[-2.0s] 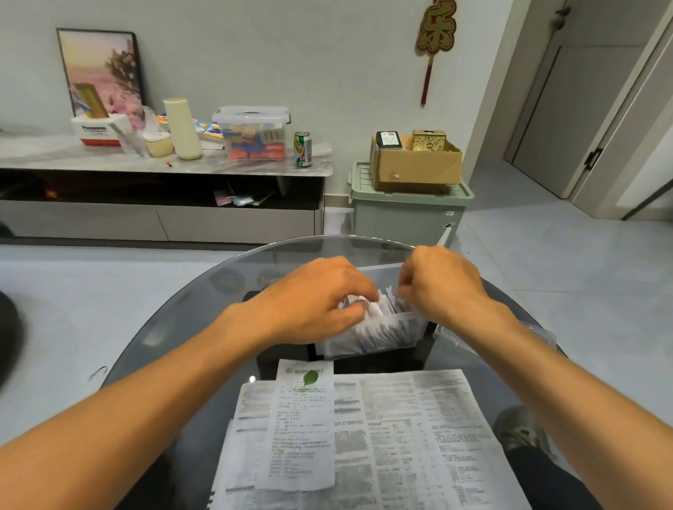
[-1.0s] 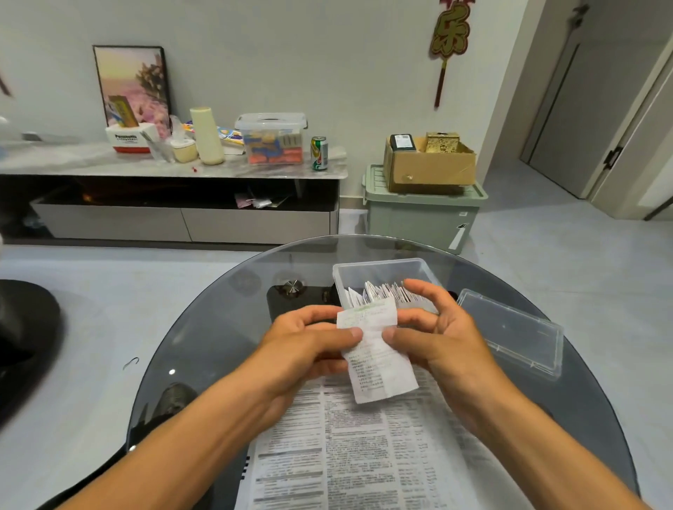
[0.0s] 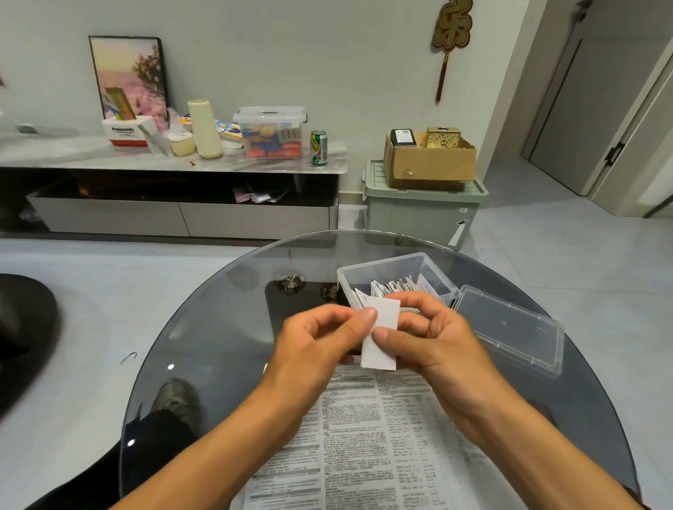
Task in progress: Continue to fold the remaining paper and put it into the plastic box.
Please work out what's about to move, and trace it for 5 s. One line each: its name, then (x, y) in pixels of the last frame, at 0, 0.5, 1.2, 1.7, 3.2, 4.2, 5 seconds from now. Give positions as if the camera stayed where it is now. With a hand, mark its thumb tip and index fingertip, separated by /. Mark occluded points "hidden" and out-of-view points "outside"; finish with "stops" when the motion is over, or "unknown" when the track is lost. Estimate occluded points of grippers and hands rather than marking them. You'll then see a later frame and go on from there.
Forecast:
narrow leaflet with green leaf logo: (381, 332) (437, 270) (457, 268) (428, 263) hidden hidden hidden
large printed instruction sheet: (363, 444) (363, 444) (363, 444) (363, 444) (396, 424) (355, 312) (387, 368)
clear plastic box of folded papers: (395, 286) (395, 286) (402, 302) stops
left hand: (375, 325)/(372, 324) (389, 272)/(402, 275) (397, 284)/(419, 292) (398, 286)/(420, 295) (374, 452)/(399, 375) (330, 317)/(367, 302) (303, 320)/(320, 319)
right hand: (373, 336)/(377, 305) (444, 267)/(441, 275) (462, 260)/(464, 269) (427, 260)/(438, 267) (402, 369)/(386, 383) (410, 340)/(396, 314) (464, 325)/(439, 324)

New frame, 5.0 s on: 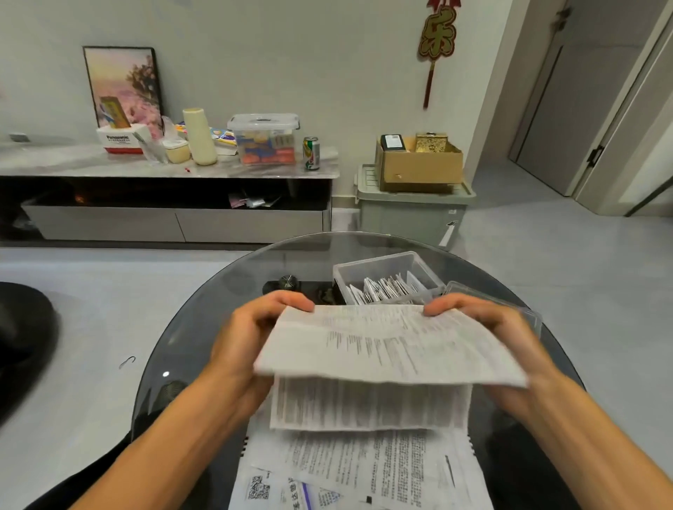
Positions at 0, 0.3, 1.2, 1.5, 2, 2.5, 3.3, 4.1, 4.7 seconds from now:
large printed instruction sheet: (379, 358) (362, 350) (357, 344) (375, 358) (376, 345) (369, 347) (358, 345) (362, 361) (423, 281)
left hand: (301, 311)/(316, 310) (308, 310)/(303, 267) (351, 335)/(359, 319) (337, 338)/(352, 337) (352, 352)/(349, 319) (359, 352)/(349, 327) (341, 348)/(351, 323) (366, 352)/(375, 357) (379, 289)/(385, 313)
right hand: (446, 312)/(423, 313) (417, 340)/(413, 290) (377, 345)/(381, 310) (388, 342)/(374, 339) (390, 338)/(396, 302) (370, 337)/(359, 339) (367, 349)/(355, 341) (379, 338)/(374, 339) (435, 277)/(429, 288)

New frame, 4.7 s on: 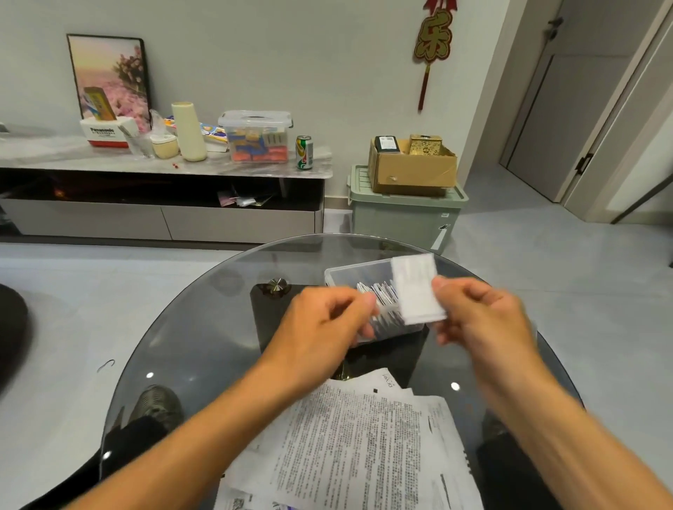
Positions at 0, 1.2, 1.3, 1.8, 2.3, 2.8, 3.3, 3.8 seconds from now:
large printed instruction sheet: (417, 288) (424, 267) (422, 270) (401, 287) hidden hidden hidden hidden
medium leaflet with dense black text: (342, 450) (342, 450) (342, 450) (342, 450) (353, 447) (352, 427) (348, 363) (357, 340)
left hand: (373, 298)/(379, 323) (391, 289)/(412, 298) (392, 287)/(412, 296) (373, 271)/(399, 276) (346, 449)/(355, 388) (350, 366)/(358, 376) (313, 331)/(326, 323) (323, 327)/(321, 279)
right hand: (432, 285)/(426, 297) (431, 252)/(437, 265) (425, 256)/(433, 269) (403, 288)/(407, 286) (402, 315)/(400, 305) (408, 311)/(410, 288) (384, 331)/(373, 312) (384, 339)/(380, 314)

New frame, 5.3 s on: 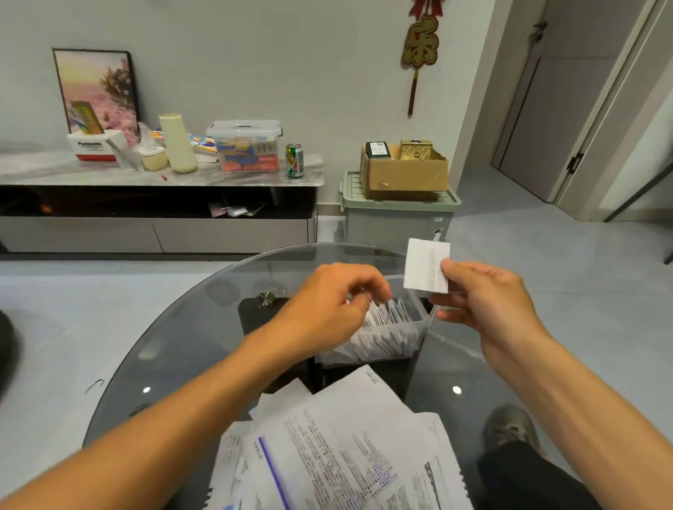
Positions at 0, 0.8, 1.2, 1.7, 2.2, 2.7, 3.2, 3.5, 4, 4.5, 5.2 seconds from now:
medium leaflet with dense black text: (427, 265) (418, 286) hidden hidden hidden hidden hidden hidden hidden hidden hidden
leaflet with purple stripe: (342, 447) (342, 447) (342, 447) (351, 456) (349, 374) (352, 367) (343, 368) (366, 358) (357, 341) (428, 299) (424, 297)
clear plastic box of folded papers: (379, 324) (376, 324) (374, 330) (368, 330) (368, 330) (368, 330) (368, 330) (368, 330) (368, 330) (367, 335) (351, 340)
left hand: (366, 293)/(392, 297) (372, 304)/(404, 312) (363, 302)/(394, 306) (338, 454)/(335, 400) (297, 363)/(312, 355) (326, 341)/(335, 339) (324, 370)/(336, 365) (337, 374)/(344, 368) (340, 371)/(336, 360) (349, 380)/(346, 355) (353, 312)/(397, 317)
right hand: (441, 267)/(431, 274) (421, 273)/(431, 288) (396, 295)/(401, 291) (390, 338)/(392, 345) (396, 319)/(371, 327) (369, 359)/(369, 327) (353, 377)/(355, 351) (374, 341)/(363, 343) (371, 353)/(367, 359) (438, 313)/(432, 315) (434, 307)/(429, 312)

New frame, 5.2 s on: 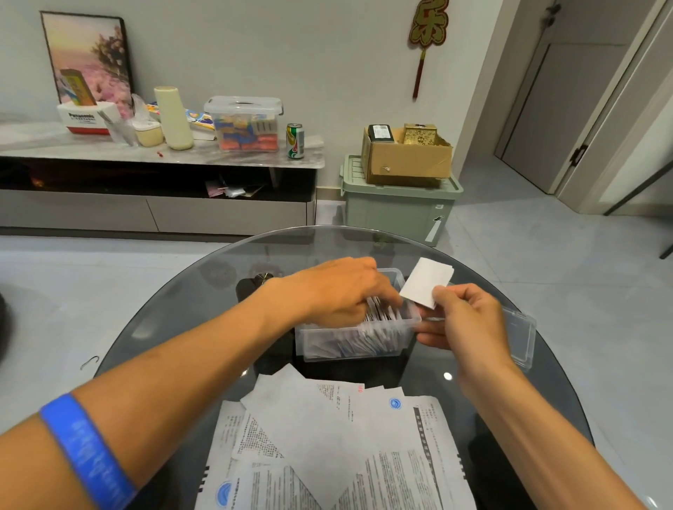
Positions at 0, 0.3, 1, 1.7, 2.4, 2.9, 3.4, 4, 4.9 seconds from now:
narrow leaflet with green leaf logo: (310, 433) (310, 433) (310, 433) (350, 368) (312, 379) (345, 356) (344, 370) (348, 337) (419, 276)
small leaflet with dense text and red corner mark: (260, 435) (260, 435) (260, 435) (356, 369) (354, 415) stops
clear plastic box of folded papers: (354, 321) (356, 318) (368, 321) (355, 307) (355, 307) (355, 307) (355, 307) (355, 307) (358, 320)
left hand: (356, 293)/(400, 300) (352, 295)/(383, 310) (347, 327)/(373, 329) (334, 371)/(310, 400) (303, 347)/(329, 336) (321, 348)/(329, 300) (333, 365)/(337, 336) (343, 361)/(343, 349) (359, 295)/(394, 312)
right hand: (439, 291)/(434, 296) (440, 281)/(439, 291) (390, 289)/(393, 285) (380, 344)/(383, 381) (399, 313)/(359, 341) (373, 349)/(369, 319) (359, 372)/(360, 338) (364, 335)/(357, 349) (428, 261)/(432, 278)

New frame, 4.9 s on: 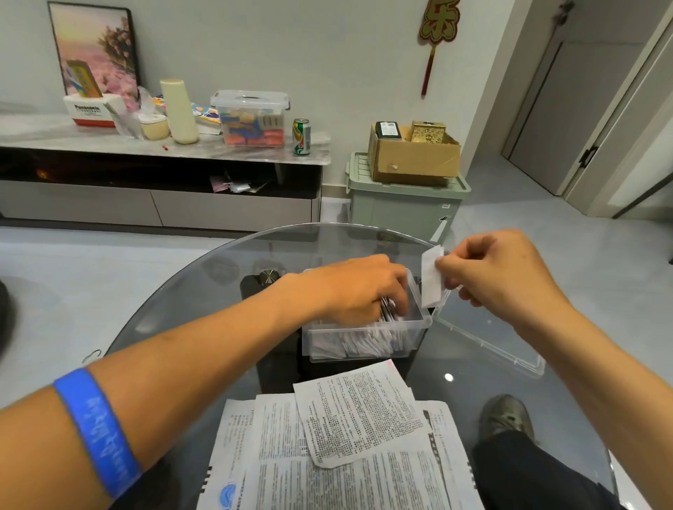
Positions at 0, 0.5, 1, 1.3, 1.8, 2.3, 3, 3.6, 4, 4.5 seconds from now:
small leaflet with dense text and red corner mark: (357, 413) (357, 413) (372, 415) (363, 362) (364, 342) (390, 347) (387, 320) (442, 279) (422, 281) (424, 284)
left hand: (367, 294)/(402, 314) (367, 304)/(397, 311) (324, 452)/(359, 411) (353, 360)/(353, 354) (343, 325)/(334, 287) (359, 329)/(366, 345) (344, 333)/(345, 314) (394, 298)/(413, 306) (391, 300)/(406, 310) (393, 302)/(411, 313)
right hand: (440, 262)/(443, 279) (393, 290)/(399, 289) (363, 353)/(390, 389) (365, 372)/(363, 378) (387, 340)/(401, 302) (390, 335)/(386, 330) (403, 318)/(395, 333) (451, 270)/(455, 281) (427, 268)/(436, 282) (433, 274)/(441, 286)

